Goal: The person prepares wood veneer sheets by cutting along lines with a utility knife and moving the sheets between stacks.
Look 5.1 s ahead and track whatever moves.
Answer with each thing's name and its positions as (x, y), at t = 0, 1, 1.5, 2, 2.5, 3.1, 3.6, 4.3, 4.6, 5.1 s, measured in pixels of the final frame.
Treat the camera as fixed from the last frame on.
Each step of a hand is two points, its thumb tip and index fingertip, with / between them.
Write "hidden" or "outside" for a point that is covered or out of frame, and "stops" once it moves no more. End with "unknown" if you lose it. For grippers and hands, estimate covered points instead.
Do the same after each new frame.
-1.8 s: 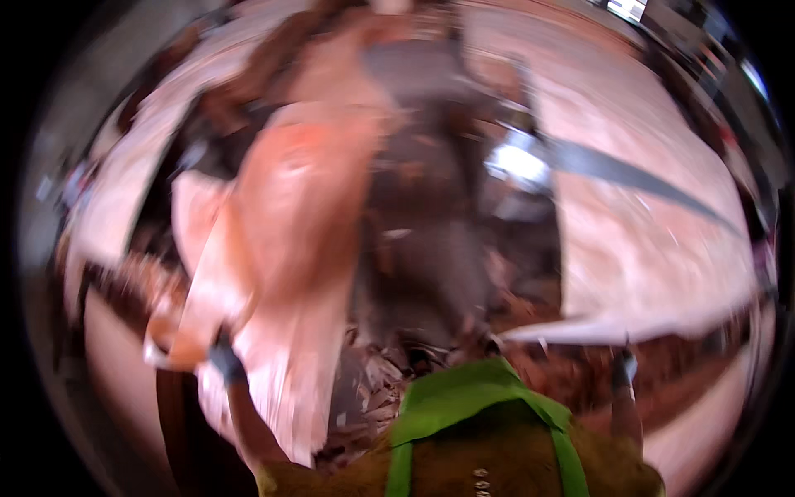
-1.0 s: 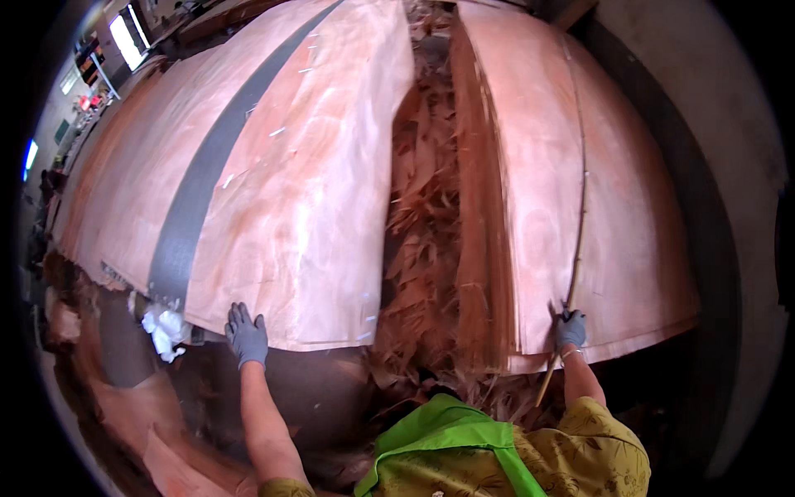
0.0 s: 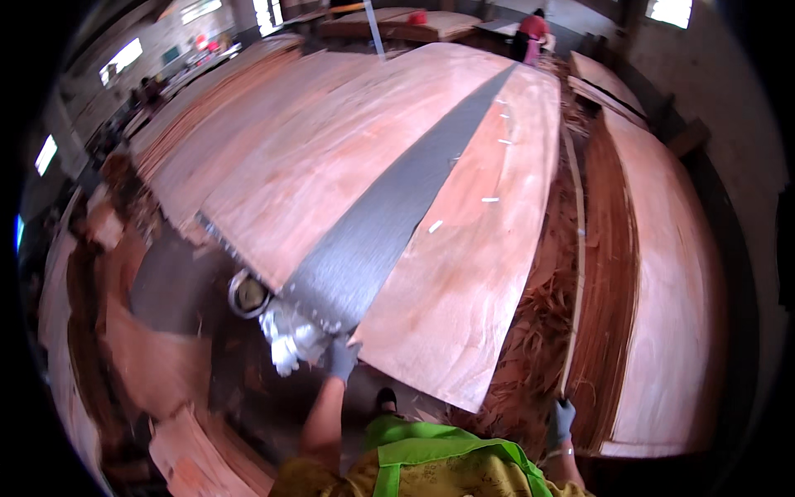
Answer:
long bamboo stick: (581, 242) (543, 198) (488, 306) (406, 422) stops
black utility knife: hidden hidden hidden (453, 403) (531, 271) (532, 261) (547, 275) (532, 260) (534, 260) (532, 279)
large patched veneer sheet: (466, 255) (521, 271) (526, 281) (518, 277) (543, 255) stops
long ragged veneer strip: hidden (507, 146) (566, 199) (566, 199) (566, 199) (573, 203) (578, 210) stops
left hand: (362, 345)/(352, 341) (531, 370)/(532, 349) (485, 405)/(480, 397) (455, 366)/(462, 354) (447, 368)/(453, 362) (444, 370)/(452, 362) (444, 372)/(453, 363) (443, 371)/(449, 364) (442, 372)/(449, 364) (438, 377)/(448, 365)
right hand: (555, 399)/(553, 404) (400, 433)/(404, 432) (381, 409)/(376, 403) (452, 401)/(446, 398) (529, 257)/(525, 258) (525, 254)/(526, 258) (543, 263)/(542, 265) (525, 251)/(520, 266) (524, 258)/(522, 258) (530, 262)/(527, 267)

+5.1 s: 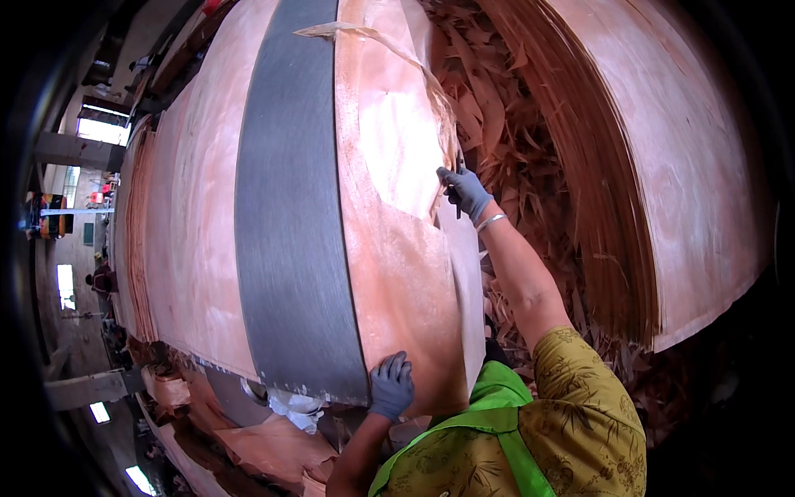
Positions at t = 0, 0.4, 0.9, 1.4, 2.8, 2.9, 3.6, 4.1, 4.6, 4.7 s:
long bamboo stick: (383, 454) (383, 454) (383, 454) (383, 454) outside hidden hidden hidden hidden hidden
black utility knife: (458, 186) (483, 173) (468, 257) (444, 356) (710, 374) (728, 376) hidden hidden hidden hidden
large patched veneer sheet: (397, 224) (397, 224) (397, 224) (387, 250) (635, 279) (650, 281) (755, 186) (750, 170) (750, 173) (747, 177)
long ragged veneer strip: (431, 81) (458, 72) (549, 301) hidden hidden hidden hidden hidden hidden hidden
left hand: (408, 377)/(408, 365) (408, 374)/(408, 364) (409, 375)/(408, 367) (406, 375)/(403, 363) (486, 384)/(490, 385) (496, 379)/(500, 379) (565, 314)/(576, 294) (632, 280)/(630, 276) (645, 281)/(640, 265) (646, 281)/(644, 262)
right hand: (440, 169)/(442, 174) (479, 141)/(482, 141) (563, 396)/(571, 394) (429, 350)/(427, 353) (695, 382)/(690, 378) (713, 384)/(708, 381) unknown

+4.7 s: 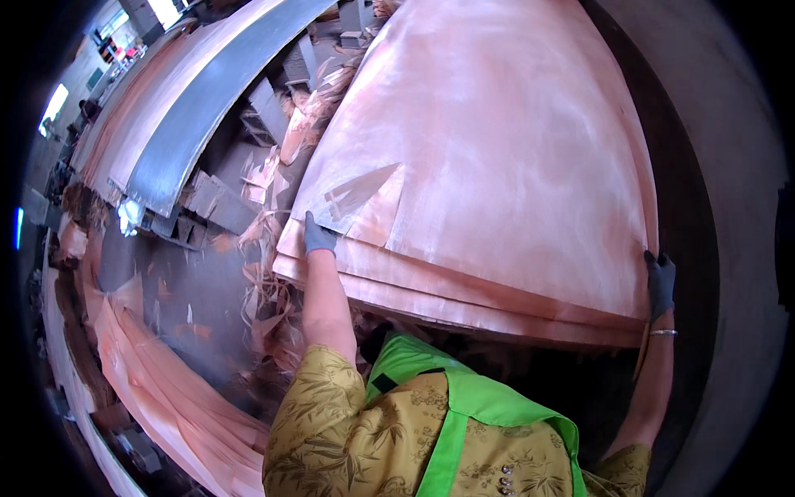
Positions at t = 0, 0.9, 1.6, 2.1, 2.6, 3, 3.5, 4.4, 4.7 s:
long bamboo stick: (641, 352) hidden hidden hidden hidden hidden hidden hidden (621, 365)
black utility knife: (662, 258) (650, 263) (638, 280) (633, 285) (626, 282) (620, 297) (611, 316) (608, 349) (606, 345)
large patched veneer sheet: (491, 155) (491, 124) (495, 134) (491, 140) (473, 163) (461, 181) (487, 213) (518, 169) (518, 169)
left hand: (305, 211)/(320, 205) (301, 216)/(289, 208) (286, 239)/(286, 234) (285, 248)/(288, 243) (296, 263)/(285, 249) (291, 262)/(280, 251) (275, 245)/(283, 249) (443, 296)/(444, 269) (439, 294)/(438, 268)
right hand: (648, 251)/(647, 253) (646, 268)/(654, 261) (634, 285)/(638, 275) (628, 285)/(632, 275) (618, 279)/(622, 273) (604, 314)/(608, 310) (611, 321)/(616, 321) (605, 345)/(608, 345) (613, 396)/(616, 398)

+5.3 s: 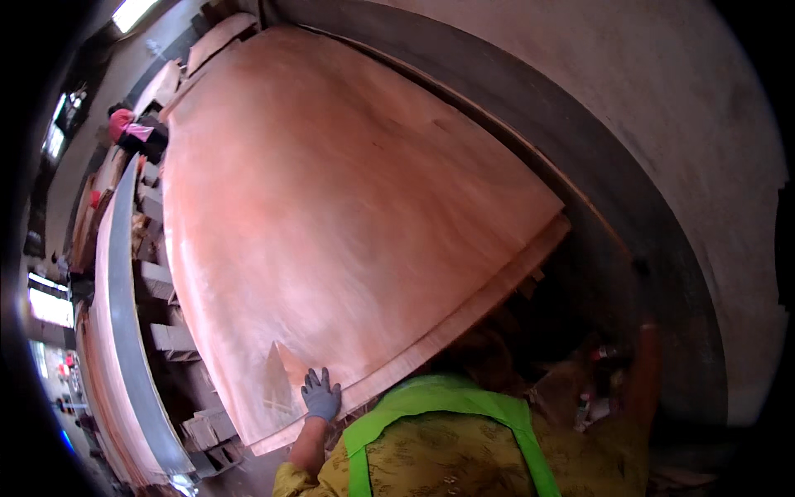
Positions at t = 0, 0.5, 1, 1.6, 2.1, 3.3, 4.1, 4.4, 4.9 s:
long bamboo stick: (522, 143) (326, 162) (305, 231) (309, 232) (254, 212) (134, 435) (147, 469) (153, 475) (150, 467)
black utility knife: (492, 289) (467, 298) (397, 316) (399, 310) (410, 292) (187, 458) (181, 477) (169, 468) (167, 467)
large veneer sheet with a hole: (119, 383) (119, 383) (119, 383) (119, 383) (119, 383) (119, 383) (119, 383) (119, 383) (156, 424)
small veneer sliver: (278, 405) (278, 405) (278, 405) (303, 395) (342, 487) hidden hidden hidden hidden
left hand: (339, 389)/(323, 370) (341, 385)/(326, 370) (313, 382)/(294, 372) (301, 406)/(298, 405) (351, 493)/(352, 495) outside outside outside outside
right hand: (622, 266)/(628, 259) (462, 297)/(466, 296) (391, 324)/(401, 320) (393, 316)/(406, 313) (401, 298)/(408, 300) (189, 462)/(193, 465) (184, 482)/(189, 483) (164, 466)/(170, 470) (167, 470)/(170, 470)

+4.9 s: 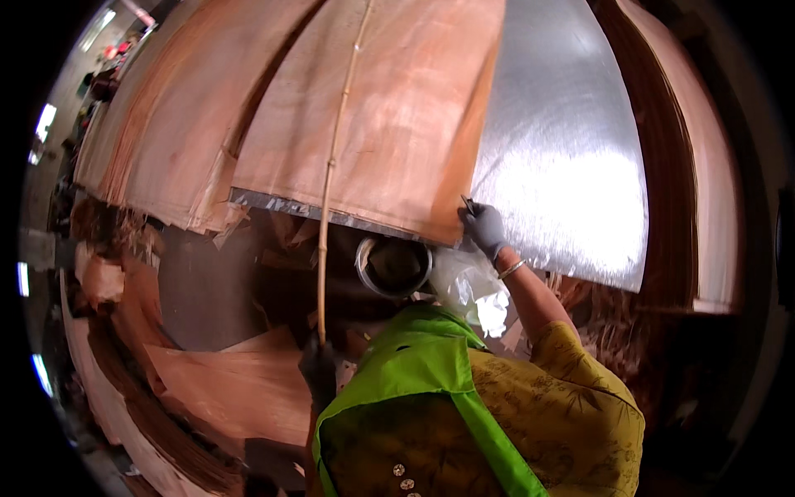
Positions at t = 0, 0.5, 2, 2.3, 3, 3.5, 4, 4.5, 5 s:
long bamboo stick: (333, 155) (356, 100) (257, 197) (279, 218) (468, 371) hidden hidden hidden (649, 311)
black utility knife: (468, 206) (475, 171) (370, 171) (422, 56) (614, 221) (641, 290) (659, 254) (659, 244) (645, 270)
large veneer sheet with a hole: (379, 112) (386, 99) (313, 51) (305, 65) (352, 66) (480, 91) (499, 87) (578, 97) (611, 120)
left hand: (327, 343)/(320, 332) (323, 210)/(326, 212) (327, 216)/(342, 223) (270, 186)/(290, 187) (237, 194)/(252, 182) (282, 191)/(300, 184) (355, 179)/(370, 174) (417, 177)/(403, 177) (454, 205)/(450, 198)
right hand: (462, 210)/(465, 218) (467, 178)/(469, 180) (357, 168)/(360, 176) (403, 80)/(410, 91) (581, 225)/(582, 238) (626, 288)/(622, 292) (647, 252)/(646, 257) (654, 242)/(649, 253) (614, 343)/(616, 350)

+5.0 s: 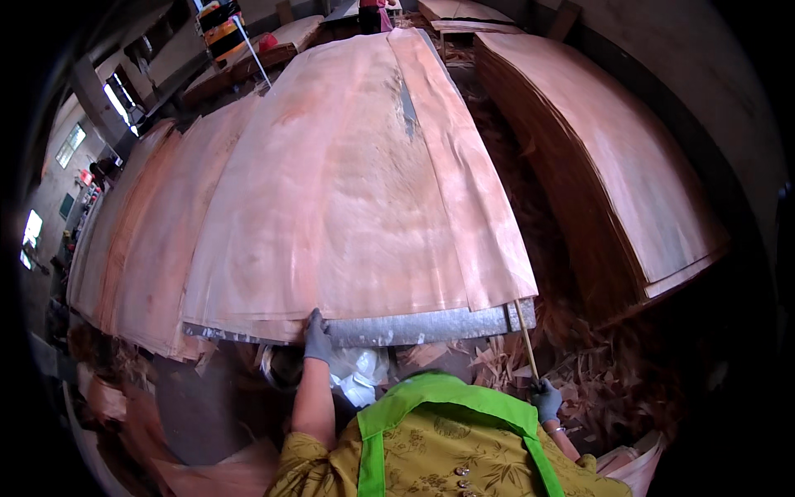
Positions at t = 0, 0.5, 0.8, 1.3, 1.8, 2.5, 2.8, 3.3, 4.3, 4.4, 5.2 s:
long bamboo stick: (527, 342) (516, 309) (541, 315) (553, 270) (450, 198) (322, 264) (322, 264) (322, 264) (322, 264) (322, 264) hidden
black utility knife: (529, 298) (527, 327) (538, 338) (568, 363) (489, 310) (376, 232) (336, 292) (372, 384) outside outside outside
large veneer sheet with a hole: (379, 193) (379, 200) (392, 192) (391, 195) (351, 198) (247, 293) (247, 293) (247, 293) (247, 293) (247, 293) hidden
left hand: (317, 313)/(318, 308) (325, 320)/(320, 308) (326, 324)/(322, 308) (329, 322)/(326, 308) (325, 319)/(330, 324) (378, 470)/(373, 469) (471, 477)/(471, 476) outside outside outside unknown
right hand: (532, 381)/(540, 387) (513, 330)/(513, 334) (533, 334)/(535, 341) (566, 363)/(567, 366) (508, 339)/(510, 346) (365, 237)/(360, 225) (317, 300)/(309, 294) (405, 461)/(400, 461) outside outside outside

